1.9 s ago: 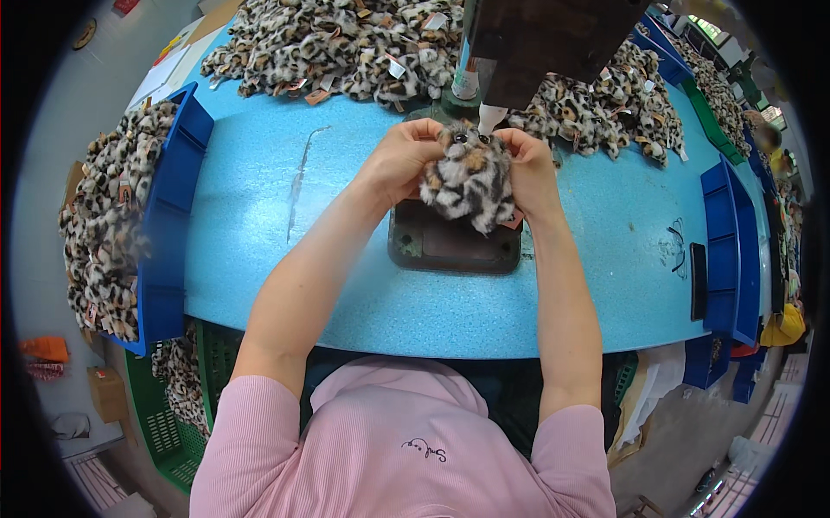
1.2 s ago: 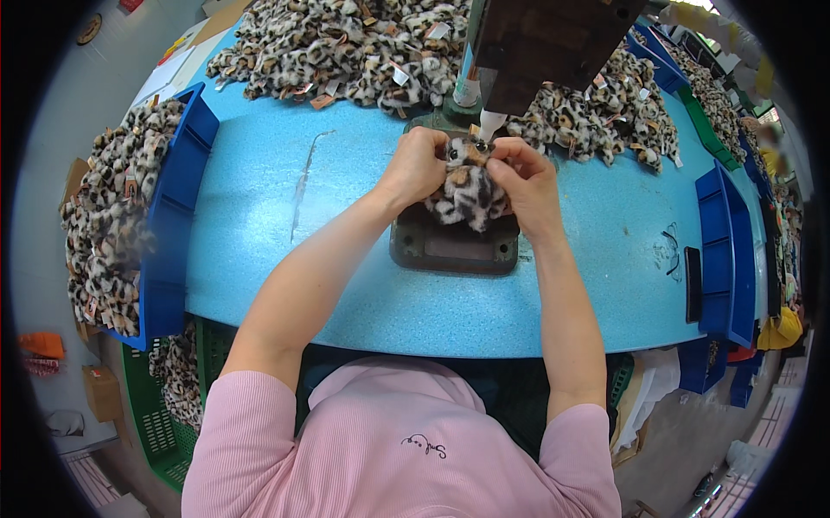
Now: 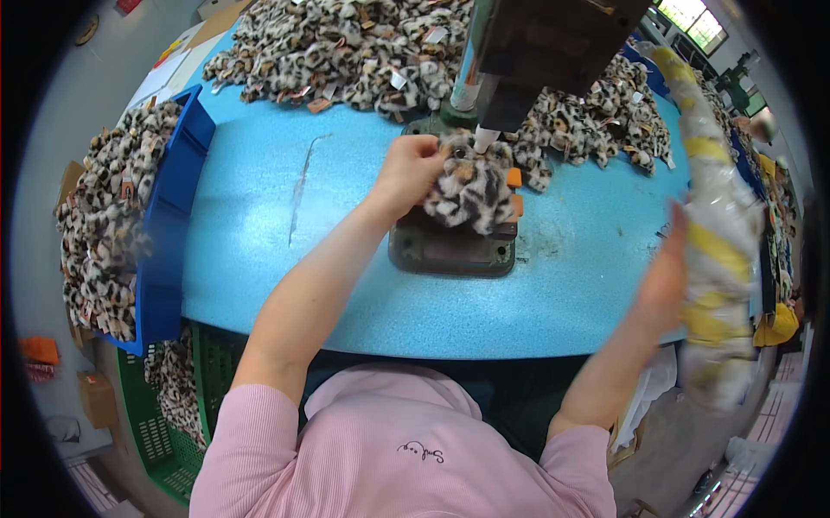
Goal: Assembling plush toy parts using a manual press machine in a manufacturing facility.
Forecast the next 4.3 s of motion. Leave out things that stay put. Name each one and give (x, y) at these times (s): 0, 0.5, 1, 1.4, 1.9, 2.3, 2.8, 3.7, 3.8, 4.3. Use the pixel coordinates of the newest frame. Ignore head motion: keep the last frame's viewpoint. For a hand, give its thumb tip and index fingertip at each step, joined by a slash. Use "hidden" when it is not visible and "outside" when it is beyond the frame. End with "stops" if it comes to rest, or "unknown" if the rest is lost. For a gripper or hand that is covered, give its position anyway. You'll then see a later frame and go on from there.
leopard-print plush toy skin: (468, 184) (472, 192) (473, 181) (481, 183) (479, 164) (341, 207) (272, 196) stops
leopard-print plush toy skin: (533, 163) (533, 163) (533, 163) (533, 163) (533, 163) (533, 163) (548, 181) (460, 255) (462, 254) (465, 175)
press lever wrapped in cloth and yellow tape: (716, 227) (723, 41) (723, 41) (723, 41) (730, 217) (708, 33) stops
left hand: (449, 153)/(449, 157) (456, 165)/(453, 163) (450, 160)/(450, 160) (452, 159)/(449, 162) (447, 142)/(449, 153) (333, 169)/(339, 173) (467, 235)/(477, 197) (443, 256)/(458, 231) (446, 254)/(441, 246) (453, 141)/(435, 145)
right hand: (666, 227)/(685, 220) (506, 151)/(502, 150) (482, 135)/(477, 141) (611, 99)/(597, 94) (650, 200)/(649, 175) (545, 145)/(548, 127) (586, 154)/(572, 146) (474, 249)/(477, 241) (474, 234)/(479, 225) (491, 154)/(490, 152)

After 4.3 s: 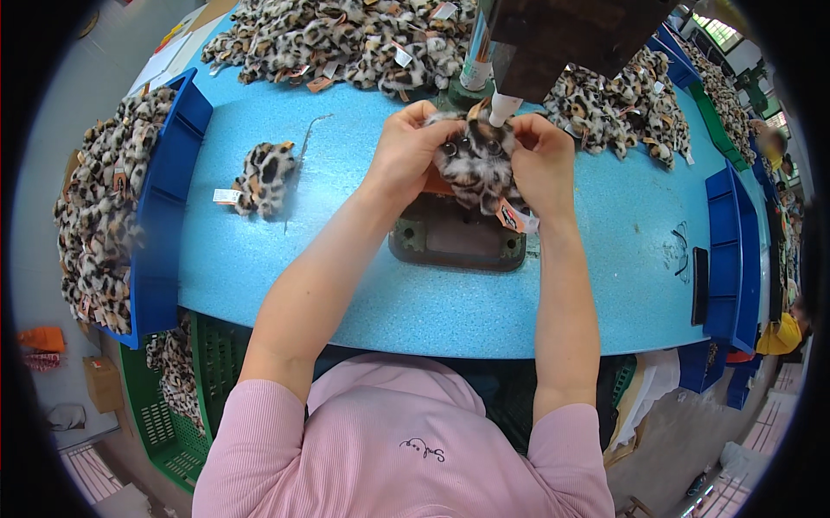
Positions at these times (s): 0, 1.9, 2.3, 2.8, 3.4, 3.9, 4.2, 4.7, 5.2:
leopard-print plush toy skin: (475, 161) (474, 164) (474, 166) (473, 162) (481, 171) (476, 218) (484, 163) (475, 171) (474, 165)
left hand: (462, 122)/(441, 126) (484, 168)/(476, 155) (486, 169)/(473, 154) (485, 170)/(468, 150) (447, 129)/(456, 134) (454, 196)/(445, 185) (451, 127)/(454, 124) (455, 149)/(463, 146) (445, 145)/(448, 150)
right hand: (505, 138)/(503, 135) (500, 123)/(495, 128) (496, 125)/(489, 124) unknown

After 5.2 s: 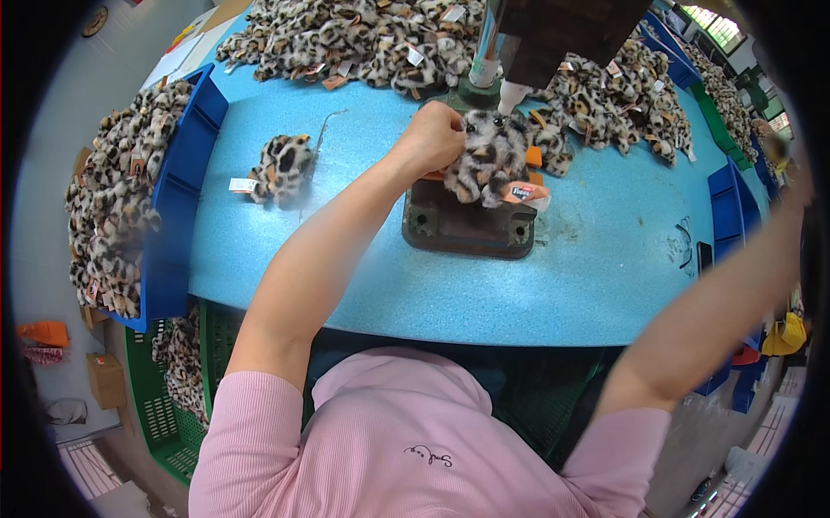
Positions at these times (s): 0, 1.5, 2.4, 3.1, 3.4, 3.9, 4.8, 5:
leopard-print plush toy skin: (489, 157) (501, 158) (493, 158) (287, 191) (271, 193) stops
leopard-print plush toy skin: (551, 142) (551, 142) (551, 142) (551, 142) (564, 144) (576, 224) (477, 251) (500, 238)
left hand: (461, 140)/(463, 145) (475, 140)/(473, 141) (463, 142)/(462, 143) (275, 183)/(273, 163) (369, 186)/(373, 153) (521, 227)/(505, 175) (480, 226)/(476, 203) (473, 221)/(473, 216)
right hand: (759, 135)/(754, 112) (511, 121)/(508, 121) (752, 270)/(738, 241) (569, 158)/(570, 145) (571, 166)/(570, 160) (577, 231)/(560, 201) (482, 235)/(473, 221) (509, 208)/(512, 210)

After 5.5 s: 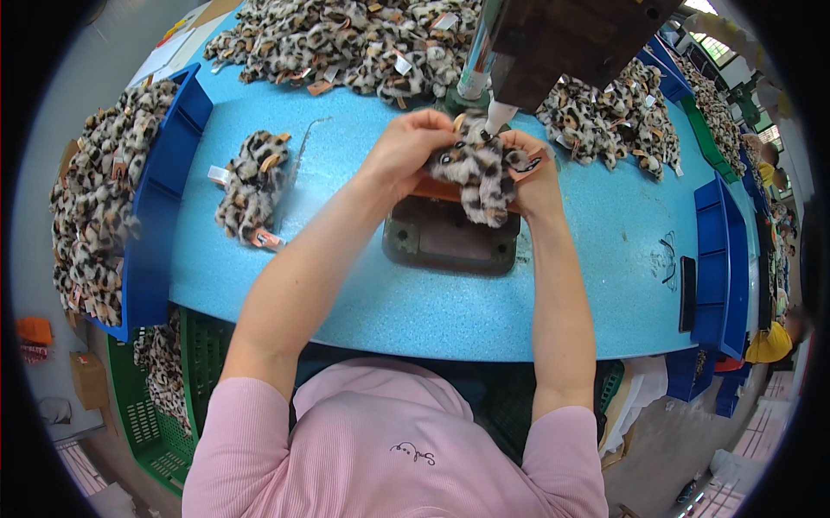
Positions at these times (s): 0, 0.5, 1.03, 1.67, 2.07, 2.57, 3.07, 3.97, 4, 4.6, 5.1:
leopard-print plush toy skin: (477, 168) (476, 178) (470, 180) (471, 176) (474, 176) (473, 179) (467, 178) (477, 226) (476, 217) (468, 181) (474, 182)
press lever wrapped in cloth and yellow tape: (739, 47) (739, 47) (739, 47) (739, 47) (739, 47) (739, 47) (683, 230) hidden hidden hidden hidden
left hand: (455, 136)/(452, 132) (481, 173)/(478, 136) (486, 172)/(477, 133) (473, 176)/(469, 163) (474, 178)/(470, 161) (473, 177)/(469, 160) (472, 179)/(467, 148) (452, 198)/(447, 187) (452, 190)/(445, 178) (452, 154)/(455, 145) (443, 161)/(451, 162)
right hand: (494, 166)/(493, 151) (485, 178)/(484, 165) (495, 143)/(490, 151) (490, 129)/(491, 139) (486, 130)/(473, 124) (487, 127)/(480, 120) (672, 441)/(683, 394) (512, 190)/(509, 182) (509, 188)/(508, 177) (491, 165)/(485, 155) (484, 125)/(466, 126)

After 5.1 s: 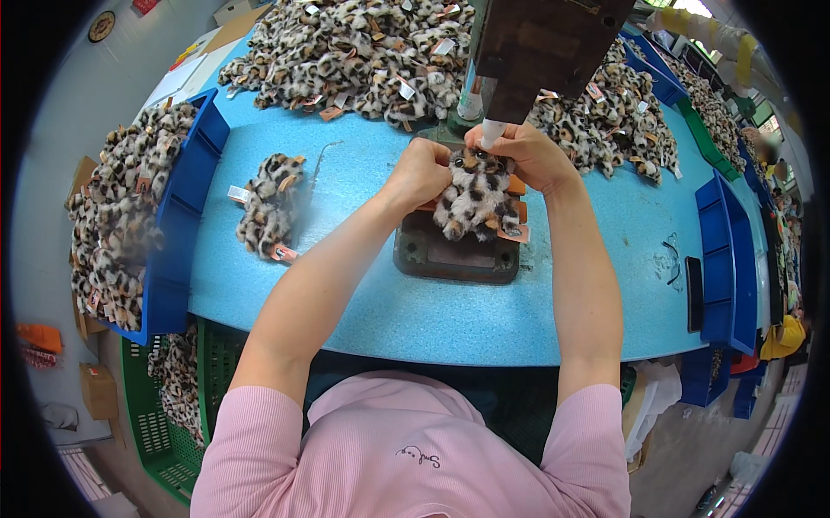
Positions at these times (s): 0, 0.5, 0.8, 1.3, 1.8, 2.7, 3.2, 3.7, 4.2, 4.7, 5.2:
leopard-print plush toy skin: (475, 193) (472, 195) (479, 195) (479, 183) (485, 228) (484, 190) (482, 189) (502, 183) (281, 192) (260, 192) (260, 192)
leopard-print plush toy skin: hidden hidden hidden hidden hidden hidden hidden hidden (606, 118) (499, 216) (462, 258)
press lever wrapped in cloth and yellow tape: (726, 41) (726, 41) (726, 41) (688, 221) (728, 43) (728, 43) (728, 43) (771, 179) (756, 74) stops
left hand: (447, 176)/(455, 177) (452, 175)/(456, 175) (449, 178)/(455, 178) (448, 171)/(455, 173) (474, 197)/(476, 196) (460, 165)/(456, 168) (458, 165)/(455, 168) (466, 156)/(460, 157) (272, 200)/(273, 191) (500, 208)/(499, 182) (445, 228)/(432, 223)
right hand: (482, 141)/(466, 143) (486, 144)/(489, 156) (541, 129)/(533, 130) (730, 370)/(713, 351) (508, 181)/(503, 176) (483, 145)/(473, 147) (722, 116)/(711, 104) (591, 177)/(590, 155) (597, 124)/(602, 126) (550, 205)/(555, 199) (494, 231)/(501, 232)

